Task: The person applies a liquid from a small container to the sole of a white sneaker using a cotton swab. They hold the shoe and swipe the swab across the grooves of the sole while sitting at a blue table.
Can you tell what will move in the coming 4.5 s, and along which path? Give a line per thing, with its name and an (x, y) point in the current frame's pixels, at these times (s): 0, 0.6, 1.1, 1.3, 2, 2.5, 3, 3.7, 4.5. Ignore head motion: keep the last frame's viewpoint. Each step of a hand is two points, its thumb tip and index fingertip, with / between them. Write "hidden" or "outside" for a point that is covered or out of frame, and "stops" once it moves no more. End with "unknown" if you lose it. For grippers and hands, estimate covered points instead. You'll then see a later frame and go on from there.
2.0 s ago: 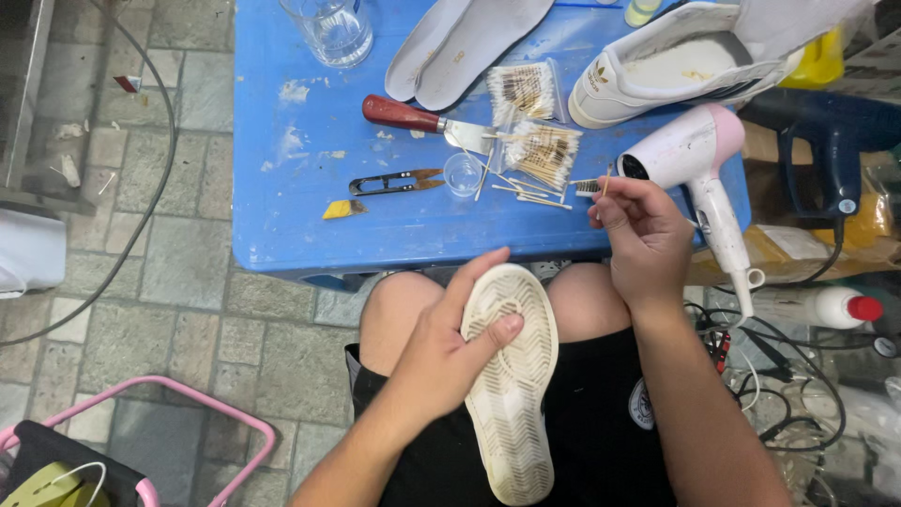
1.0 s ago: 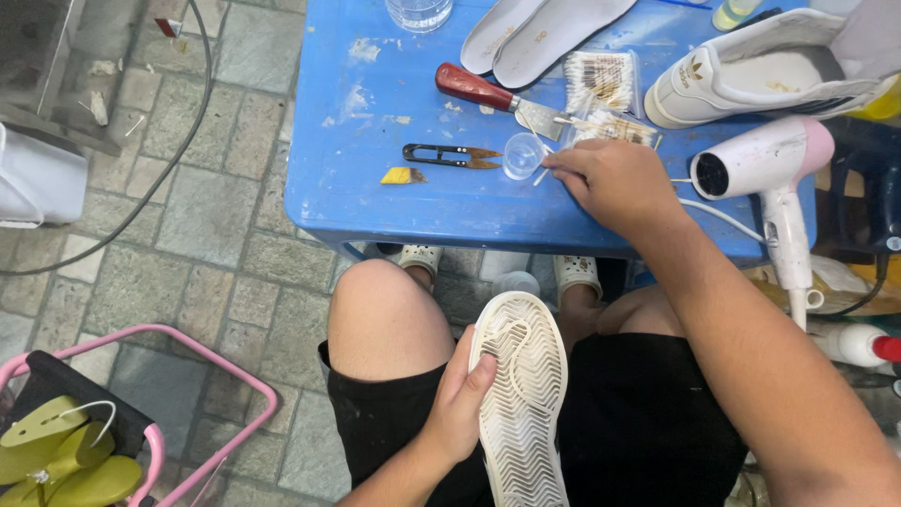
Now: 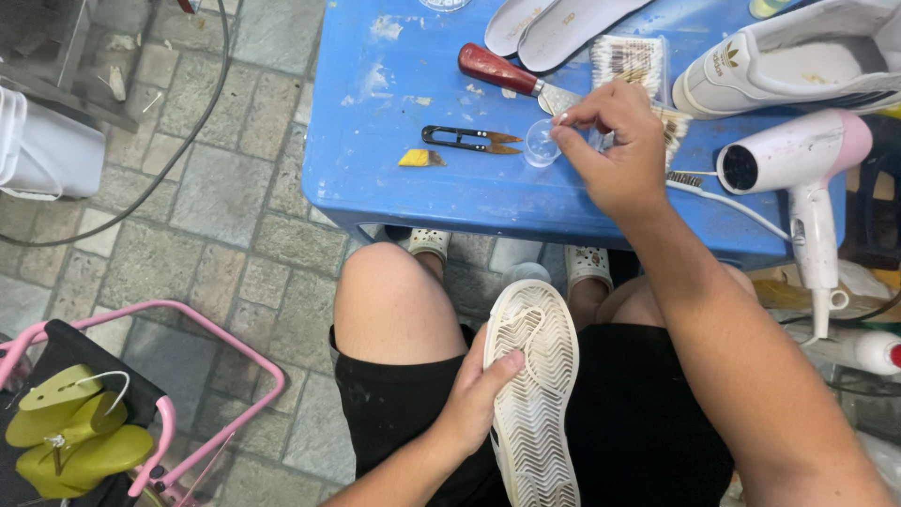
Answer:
white sneaker with herringbone sole: (532, 394) (527, 272) (551, 275) (551, 276) (550, 279) (554, 280) (557, 284) (562, 281) (554, 280)
wooden cotton swab: (566, 124) (633, 283) (603, 312) (598, 311) (578, 344) (581, 348) (575, 323) (569, 311) (601, 319)
left hand: (515, 354)/(527, 328) (497, 226)/(520, 200) (531, 231)/(548, 201) (526, 226)/(551, 202) (523, 229)/(543, 208) (531, 231)/(549, 209) (535, 233)/(552, 206) (542, 233)/(555, 202) (532, 237)/(547, 206)
right hand: (557, 134)/(562, 124) (636, 283)/(658, 270) (597, 319)/(603, 302) (584, 317)/(591, 304) (554, 333)/(576, 350) (559, 337)/(582, 353) (556, 324)/(576, 323) (559, 322)/(560, 307) (596, 326)/(622, 316)

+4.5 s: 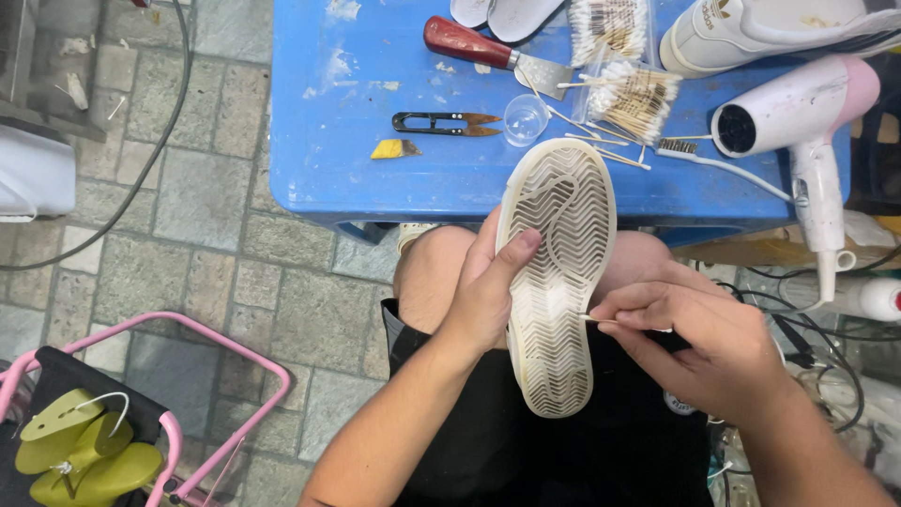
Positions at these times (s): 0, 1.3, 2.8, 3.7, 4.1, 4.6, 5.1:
white sneaker with herringbone sole: (555, 275) (563, 277) (508, 296) (514, 298) (523, 300) (533, 296) (533, 294)
wooden cotton swab: (612, 323) (586, 330) (519, 106) (610, 162) (595, 336) (580, 316) (576, 312)
left hand: (529, 235)/(542, 196) (539, 233)/(553, 202) (465, 312)/(428, 275) (371, 397)/(361, 369) (515, 263)/(504, 165) (517, 233)/(521, 184) (521, 231)/(523, 177)
right hand: (607, 329)/(635, 319) (576, 334)/(590, 325) (504, 109)/(521, 105) (604, 174)/(616, 167) (599, 343)/(596, 322) (589, 333)/(587, 314) (577, 336)/(580, 315)

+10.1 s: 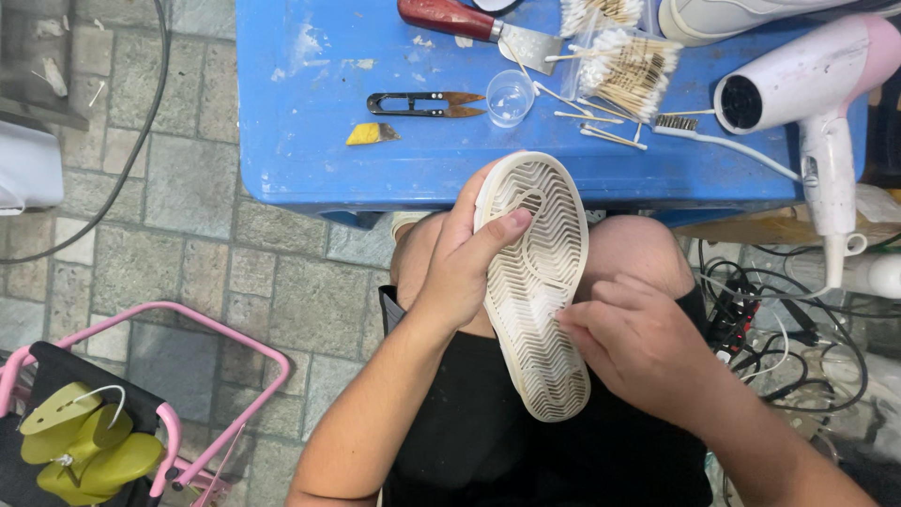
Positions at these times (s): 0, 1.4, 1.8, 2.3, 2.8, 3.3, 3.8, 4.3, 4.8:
white sneaker with herringbone sole: (535, 284) (532, 277) (459, 263) (418, 258) (475, 267) (527, 270) (533, 275) stops
wooden cotton swab: (560, 315) (605, 306) (560, 124) (492, 90) (566, 286) (575, 318) (564, 313) stops
left hand: (520, 215)/(519, 165) (514, 207)/(519, 157) (426, 177)/(433, 128) (381, 180)/(389, 130) (443, 203)/(449, 154) (508, 197)/(514, 154) (520, 204)/(526, 158) stops
right hand: (563, 333)/(564, 315) (602, 315)/(605, 300) (549, 126)/(554, 118) (491, 79)/(502, 79) (559, 291)/(558, 274) (576, 332)/(584, 313) (572, 323)/(570, 305) (590, 320)/(562, 306) (580, 326)/(572, 304)

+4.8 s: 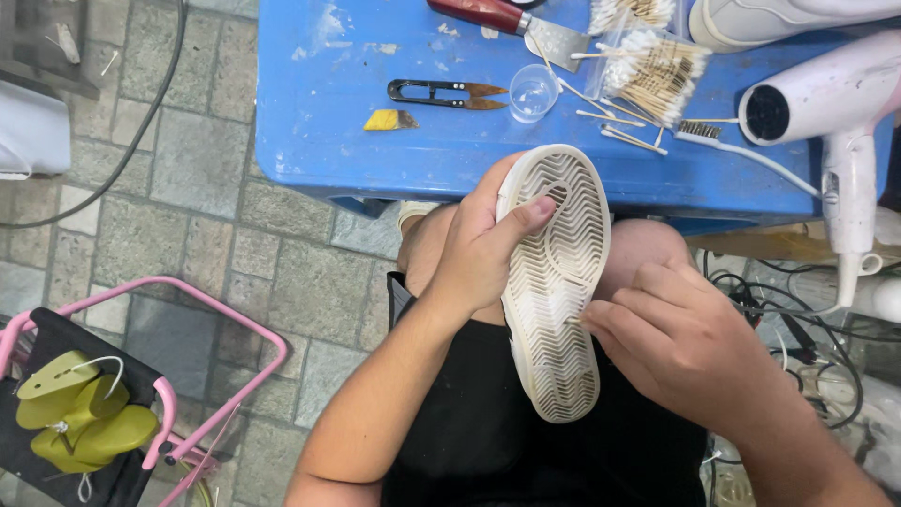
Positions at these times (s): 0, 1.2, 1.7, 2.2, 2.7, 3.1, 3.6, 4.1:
wooden cotton swab: (584, 321) (568, 342) (547, 319) (543, 322) (606, 324) (601, 338) (567, 340) (628, 330)
right hand: (597, 335)/(591, 313) (571, 352)/(580, 342) (575, 353)/(548, 326) (575, 355)/(547, 333) (616, 339)/(621, 323) (599, 356)/(606, 345) (580, 349)/(572, 329) (627, 332)/(637, 321)

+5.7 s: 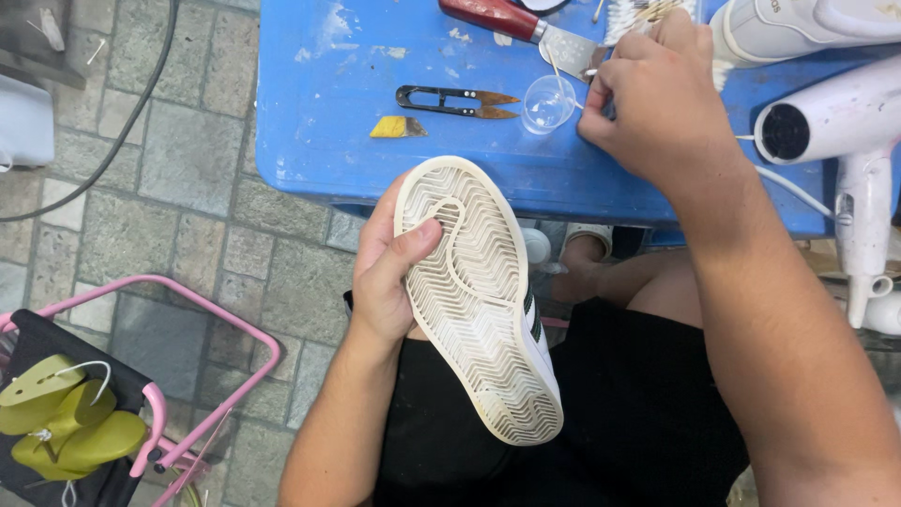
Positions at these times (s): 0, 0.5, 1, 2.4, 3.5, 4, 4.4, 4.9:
white sneaker with herringbone sole: (476, 299) (476, 299) (476, 299) (474, 299) (562, 310) (563, 315) stops
white cotton swab: (583, 108) (588, 98) (588, 88) (557, 99) (634, 390) (620, 400) (620, 387) (598, 364)
left hand: (432, 215)/(450, 160) (430, 211)/(448, 156) (433, 211)/(453, 156) (442, 211)/(458, 154) (545, 231)/(550, 177) (546, 237)/(553, 181) stops
right hand: (596, 109)/(609, 111) (595, 109)/(608, 107) (620, 106)/(619, 101) (558, 103)/(554, 101) (629, 393)/(655, 391) (616, 401)/(652, 411) (622, 383)/(654, 398) (627, 387)/(629, 367)

